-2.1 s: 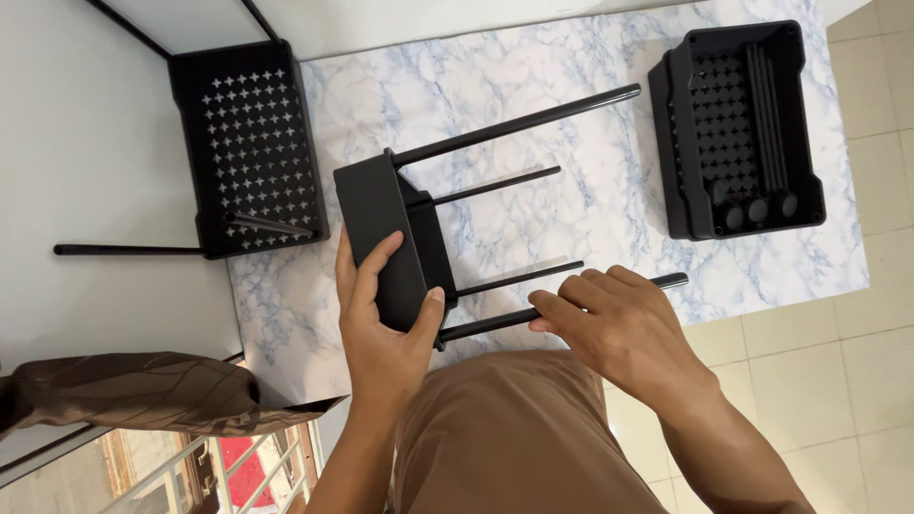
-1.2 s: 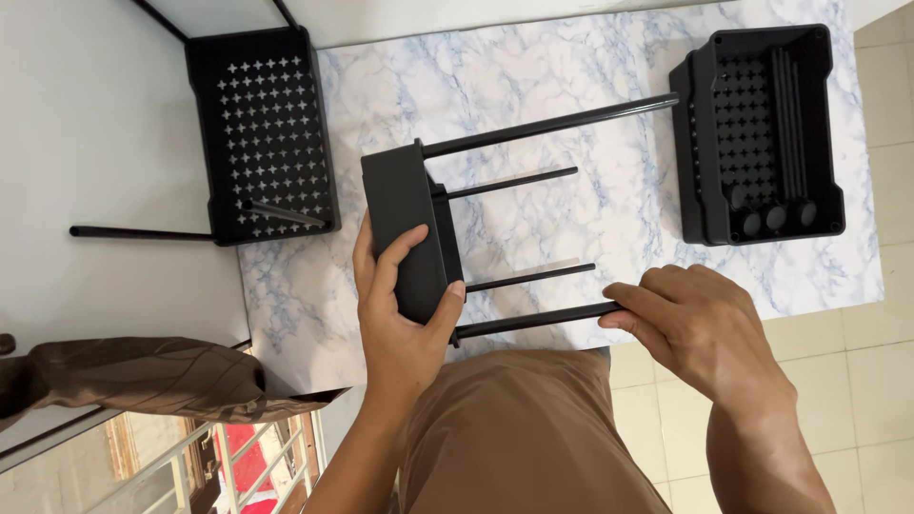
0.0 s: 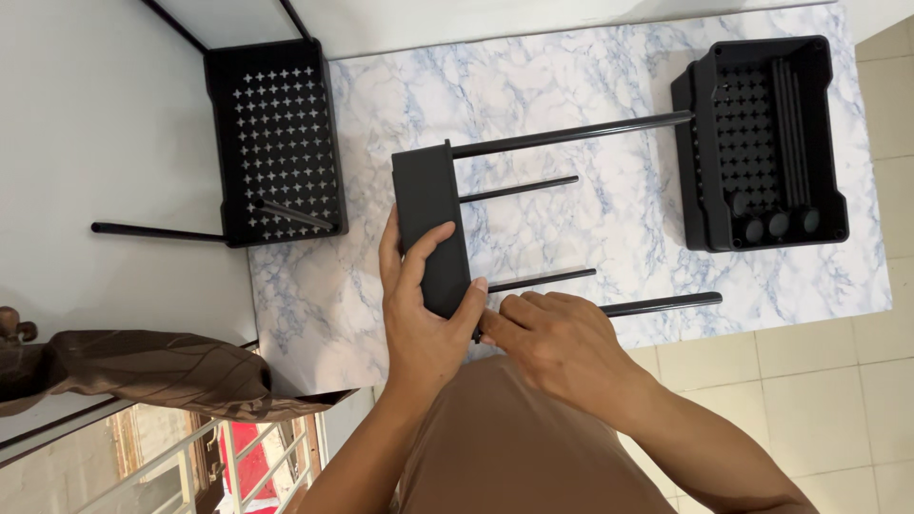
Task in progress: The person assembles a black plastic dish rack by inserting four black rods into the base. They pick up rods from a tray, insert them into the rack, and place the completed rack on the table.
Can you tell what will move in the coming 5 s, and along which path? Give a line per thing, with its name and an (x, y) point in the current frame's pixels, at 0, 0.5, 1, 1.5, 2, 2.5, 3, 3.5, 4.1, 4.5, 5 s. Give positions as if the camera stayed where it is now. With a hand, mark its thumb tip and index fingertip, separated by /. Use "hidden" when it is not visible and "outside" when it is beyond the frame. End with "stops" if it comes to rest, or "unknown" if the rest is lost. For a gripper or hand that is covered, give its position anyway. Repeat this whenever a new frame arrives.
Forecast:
black rack base with four rods: (434, 233) (429, 226) (431, 223) (430, 224) (432, 227) (433, 228) (430, 229) (429, 224) (435, 210) (457, 195) (427, 197)
left hand: (479, 280)/(452, 227) (471, 283)/(442, 227) (472, 281)/(444, 224) (473, 282)/(447, 224) (474, 284)/(447, 227) (479, 281)/(451, 228) (476, 280)/(449, 230) (474, 280)/(446, 227) (478, 261)/(452, 203) (501, 248)/(474, 191) (468, 247)/(443, 193)
right hand: (499, 336)/(485, 312) (552, 324)/(551, 292) (562, 325)/(563, 293) (614, 310)/(619, 287) (579, 336)/(571, 299) (492, 344)/(486, 317) (489, 343)/(483, 315) (543, 326)/(545, 302) (614, 297)/(627, 266) (631, 286)/(643, 266) (577, 297)/(582, 264)

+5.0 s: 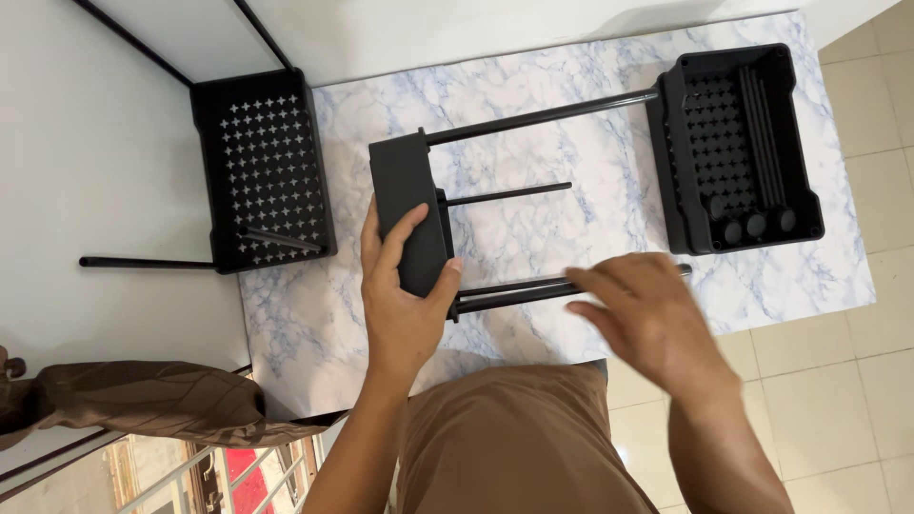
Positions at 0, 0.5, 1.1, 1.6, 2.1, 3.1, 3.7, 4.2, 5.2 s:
right hand: (564, 305)/(568, 273) (486, 340)/(473, 314) (503, 321)/(499, 285) (510, 313)/(514, 286) (600, 295)/(613, 263) (501, 330)/(502, 291) (496, 328)/(482, 313) (521, 319)/(518, 286) (590, 302)/(597, 270)

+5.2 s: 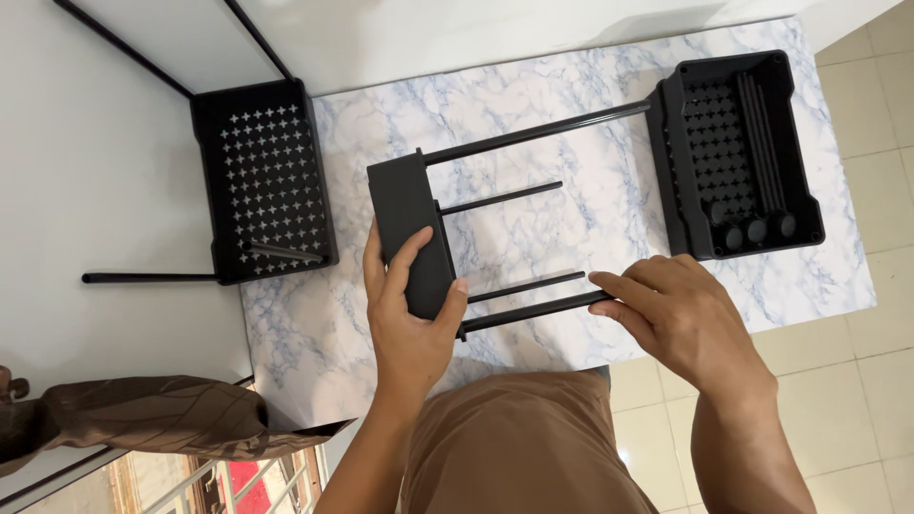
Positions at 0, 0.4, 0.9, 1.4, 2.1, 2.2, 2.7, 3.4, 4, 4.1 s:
left hand: (459, 282)/(431, 232) (450, 282)/(419, 233) (453, 285)/(424, 234) (449, 284)/(421, 235) (442, 283)/(412, 234) (445, 283)/(414, 233) (448, 284)/(418, 234) (445, 284)/(416, 235) (469, 284)/(441, 234) (473, 283)/(443, 233)
right hand: (591, 311)/(597, 278) (583, 316)/(591, 282) (488, 347)/(485, 307) (487, 341)/(463, 323) (519, 328)/(514, 294) (518, 325)/(515, 296) (533, 326)/(531, 294) (597, 306)/(603, 280) (498, 344)/(495, 310) (490, 345)/(484, 315)

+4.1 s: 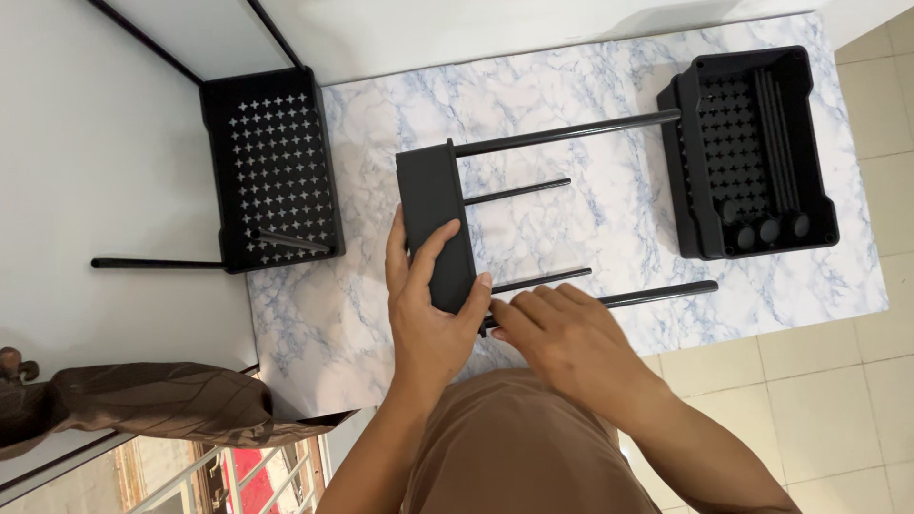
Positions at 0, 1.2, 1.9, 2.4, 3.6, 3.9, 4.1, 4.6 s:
right hand: (499, 338)/(494, 308) (524, 324)/(529, 302) (603, 307)/(616, 290) (549, 335)/(551, 293) (504, 331)/(499, 298) (538, 325)/(540, 289) (535, 320)/(547, 303) (556, 318)/(562, 289)

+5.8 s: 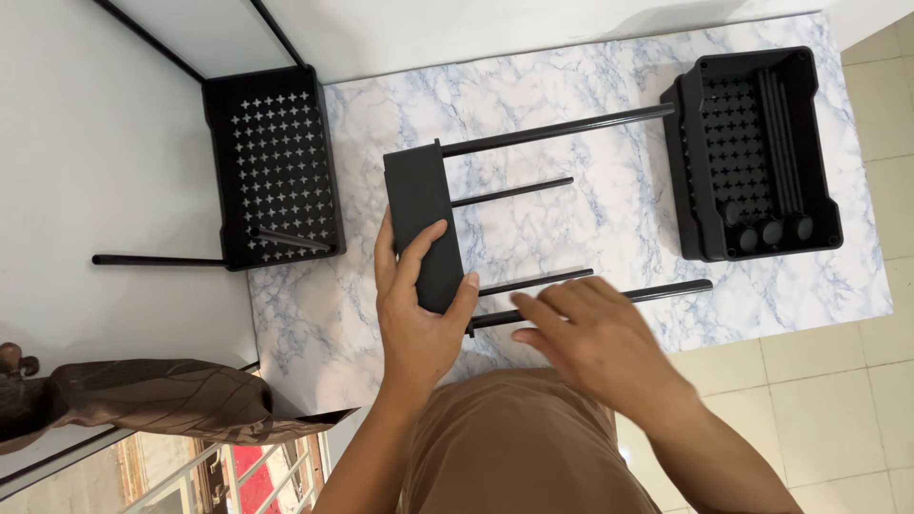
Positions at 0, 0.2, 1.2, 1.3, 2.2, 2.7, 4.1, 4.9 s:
right hand: (520, 339)/(519, 301) (496, 340)/(490, 307) (523, 329)/(524, 297) (529, 329)/(532, 297) (604, 307)/(618, 281) (556, 332)/(564, 293) (529, 328)/(529, 294) (612, 314)/(625, 280)

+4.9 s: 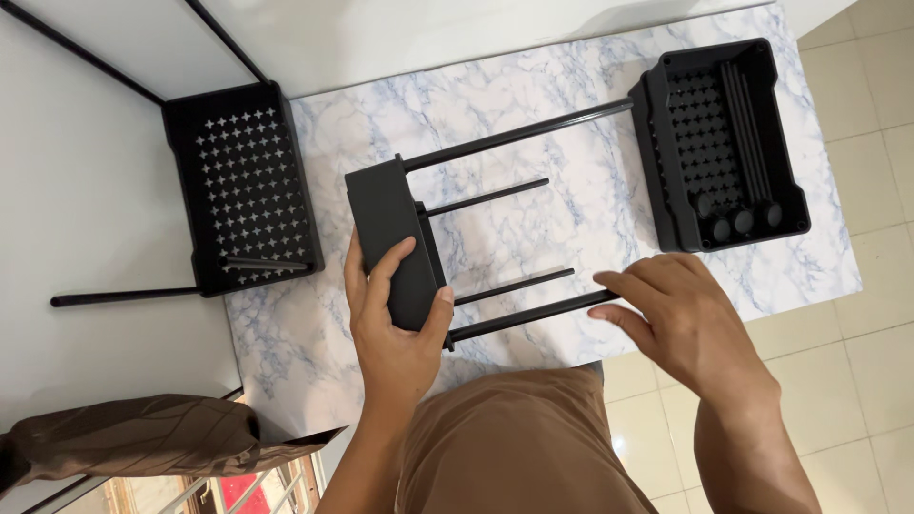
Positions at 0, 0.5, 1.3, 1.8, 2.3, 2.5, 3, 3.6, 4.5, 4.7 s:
right hand: (593, 317)/(603, 282) (581, 326)/(591, 282) (471, 350)/(464, 324) (468, 347)/(460, 319) (507, 336)/(508, 313) (505, 335)/(506, 313) (572, 308)/(581, 277) (559, 322)/(564, 286) (478, 348)/(462, 333) (472, 352)/(461, 330)

